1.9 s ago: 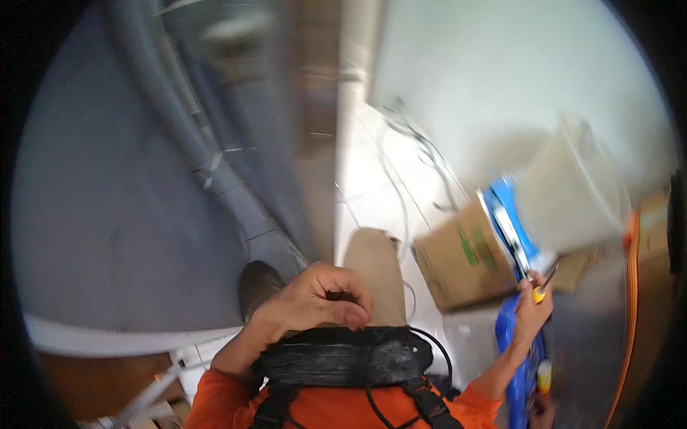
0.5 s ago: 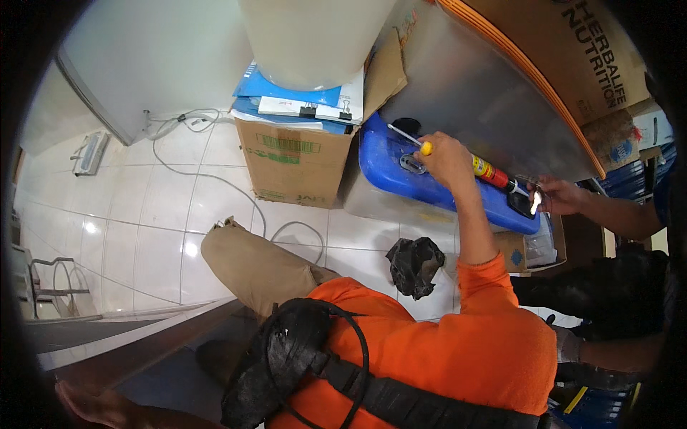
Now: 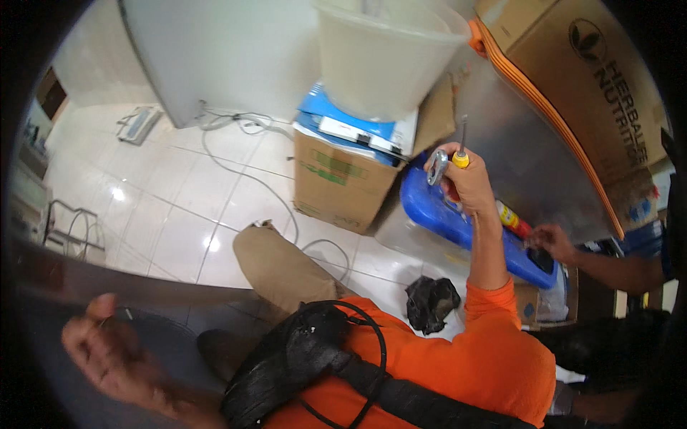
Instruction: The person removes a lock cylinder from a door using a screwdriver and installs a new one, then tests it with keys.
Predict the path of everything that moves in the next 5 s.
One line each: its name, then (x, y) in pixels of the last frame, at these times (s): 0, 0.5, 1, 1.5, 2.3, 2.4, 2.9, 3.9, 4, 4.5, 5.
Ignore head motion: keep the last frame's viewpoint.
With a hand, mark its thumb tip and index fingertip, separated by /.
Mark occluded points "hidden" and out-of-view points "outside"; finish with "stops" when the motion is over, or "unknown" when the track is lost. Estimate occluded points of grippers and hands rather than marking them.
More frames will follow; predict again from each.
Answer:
red and yellow screwdriver: (460, 160) (185, 199) (166, 341) (121, 288) (116, 195) (110, 183) (106, 179) (71, 229) (82, 225) (168, 359) (153, 335)
oval metal lock plate: (437, 167) (161, 254) (83, 314) (48, 287) (26, 241) hidden hidden hidden hidden hidden hidden
metal-framed glass door: (129, 316) (129, 316) (129, 316) (129, 316) (37, 258) (37, 260) (30, 256) (28, 265) (31, 270) (32, 287) (32, 287)
left hand: (87, 326)/(89, 308) (136, 329)/(150, 304) (89, 343)/(99, 314) (68, 320)/(46, 297) (49, 243)/(29, 236) unknown
right hand: (439, 167)/(437, 164) (146, 222)/(144, 218) (128, 318)/(101, 337) (91, 307)/(63, 283) (72, 224)/(59, 165) (67, 217)/(57, 163) (64, 211)/(54, 165) unknown

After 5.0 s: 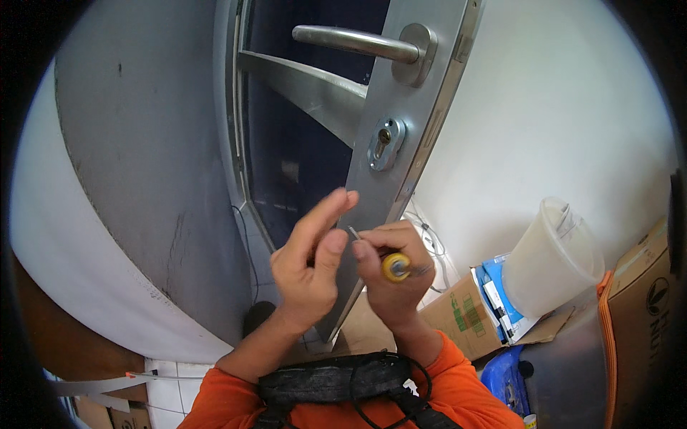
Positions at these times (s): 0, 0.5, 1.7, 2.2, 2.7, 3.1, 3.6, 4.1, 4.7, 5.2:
red and yellow screwdriver: (396, 267) (431, 240) (419, 176) (420, 176) (421, 177) (423, 176) (433, 183) (434, 171) (435, 168) (433, 174)
metal-framed glass door: (327, 150) (327, 150) (339, 127) (343, 132) (340, 133) (343, 135) (342, 138) (342, 134) (340, 142) (340, 140)
small metal screw: (353, 233) hidden (388, 121) stops
left hand: (343, 229)/(347, 198) (348, 211)/(352, 191) (378, 134)/(377, 118) (383, 130)/(373, 123) (376, 127)/(372, 118) (385, 128)/(379, 118) (386, 127)/(378, 122) (376, 131)/(373, 117) (378, 125)/(374, 118) (383, 126)/(378, 117)
right hand: (355, 245)/(364, 235) (392, 208)/(415, 188) (381, 165)/(442, 114) (383, 164)/(440, 116) (381, 163)/(440, 119) (383, 162)/(443, 119) (392, 165)/(433, 125) (397, 150)/(432, 118) (400, 145)/(430, 120) (398, 152)/(431, 124)

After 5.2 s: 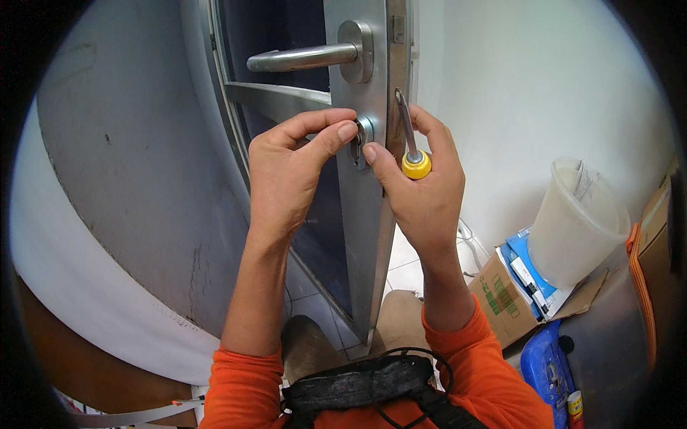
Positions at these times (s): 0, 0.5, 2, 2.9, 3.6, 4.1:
red and yellow screwdriver: (415, 163) (412, 163) (423, 165) (363, 264) (389, 261) (421, 188)
small metal screw: hidden hidden hidden hidden (351, 222) (358, 159)
left hand: (351, 128)/(346, 120) (347, 128)/(342, 121) (317, 115)/(328, 114) (289, 209)/(332, 190) (346, 222)/(346, 218) (350, 167)/(346, 159)
right hand: (373, 149)/(403, 112) (372, 148)/(403, 113) (385, 151)/(416, 117) (342, 254)/(339, 235) (365, 236)/(375, 206) (378, 178)/(405, 135)

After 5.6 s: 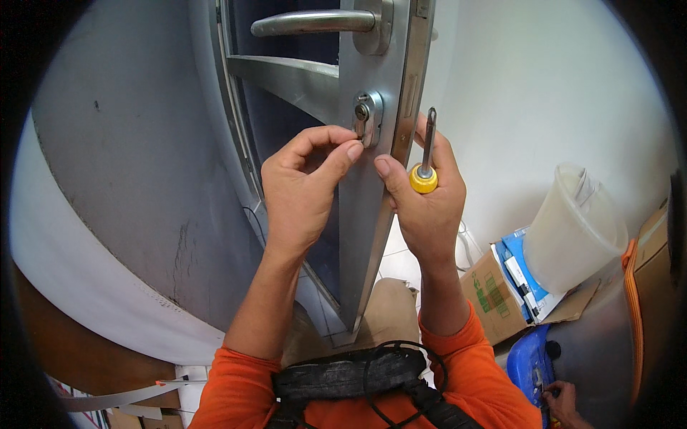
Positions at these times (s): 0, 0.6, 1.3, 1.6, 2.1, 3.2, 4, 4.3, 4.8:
red and yellow screwdriver: (424, 177) (416, 263) (258, 168) (255, 151) (261, 147) (265, 120) (262, 123) (260, 120) (265, 114)
left hand: (356, 148)/(350, 135) (338, 244)/(351, 218) (207, 204)/(213, 179) (201, 180)/(190, 172) (210, 178)/(193, 170) (164, 162)/(181, 117) (153, 165)/(180, 115) (126, 149)/(163, 111) (157, 161)/(163, 114)
right hand: (384, 163)/(412, 119) (361, 249)/(378, 185) (350, 155)/(426, 96) (358, 161)/(408, 100) (355, 160)/(405, 101) (358, 148)/(407, 99) stops

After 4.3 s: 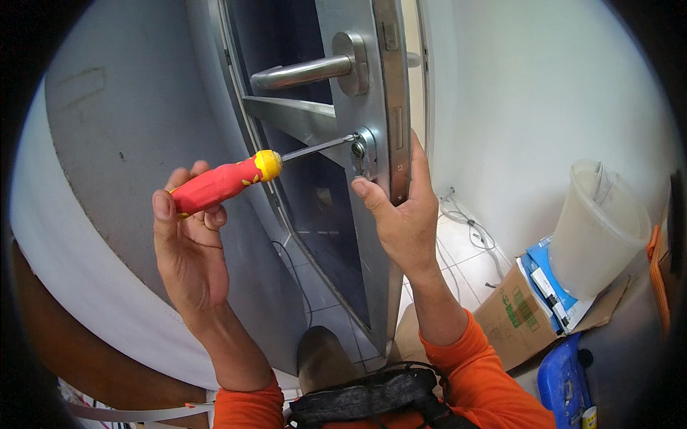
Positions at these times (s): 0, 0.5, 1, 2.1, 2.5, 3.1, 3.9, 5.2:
red and yellow screwdriver: (266, 165) (268, 161) (268, 161) (261, 185) (252, 193) (284, 165) (265, 168) (282, 204)
small metal screw: (357, 136) (359, 134) (361, 134) (363, 135) (366, 135) (372, 132) stops
left hand: (150, 197)/(180, 162) (177, 208)/(179, 167) (187, 203)/(177, 162) (205, 222)/(204, 205) (200, 235)/(193, 192) (209, 198)/(217, 168) (236, 219)/(230, 181) (241, 240)/(240, 202)
right hand: (358, 184)/(401, 127) (361, 182)/(404, 126) (361, 183)/(405, 125) (232, 211)/(229, 179) (234, 206)/(232, 170) (362, 181)/(429, 119) (377, 188)/(412, 121) (336, 185)/(314, 180)

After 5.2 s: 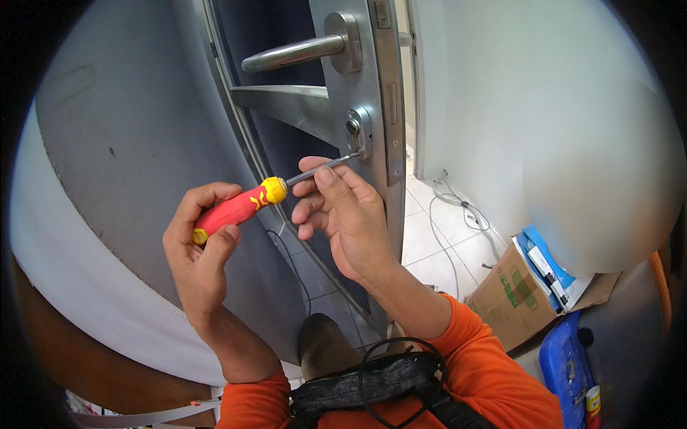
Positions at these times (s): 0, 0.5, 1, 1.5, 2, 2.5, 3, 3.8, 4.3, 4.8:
red and yellow screwdriver: (273, 191) (277, 184) (290, 193) (287, 196) (287, 193) (285, 188) (289, 186) (291, 178) stops
small metal screw: (356, 153) (359, 151) (368, 150) (366, 150) (369, 148) (369, 148) (370, 148) (369, 145) stops
left hand: (233, 231)/(230, 193) (225, 191)/(239, 188) (255, 220)/(244, 192) (238, 211)/(244, 198) (226, 224)/(224, 202) (235, 215)/(228, 188) (259, 231)/(253, 202) (239, 227)/(226, 178) (228, 205)/(227, 185) (271, 216)/(252, 167)
right hand: (326, 169)/(304, 165) (333, 162)/(311, 162) (342, 161)/(324, 158) (325, 166)/(302, 173) (329, 163)/(298, 173) (320, 165)/(295, 173) (312, 172)/(289, 180) (295, 193)/(288, 168) (361, 200)/(389, 155) (367, 199)/(383, 157)

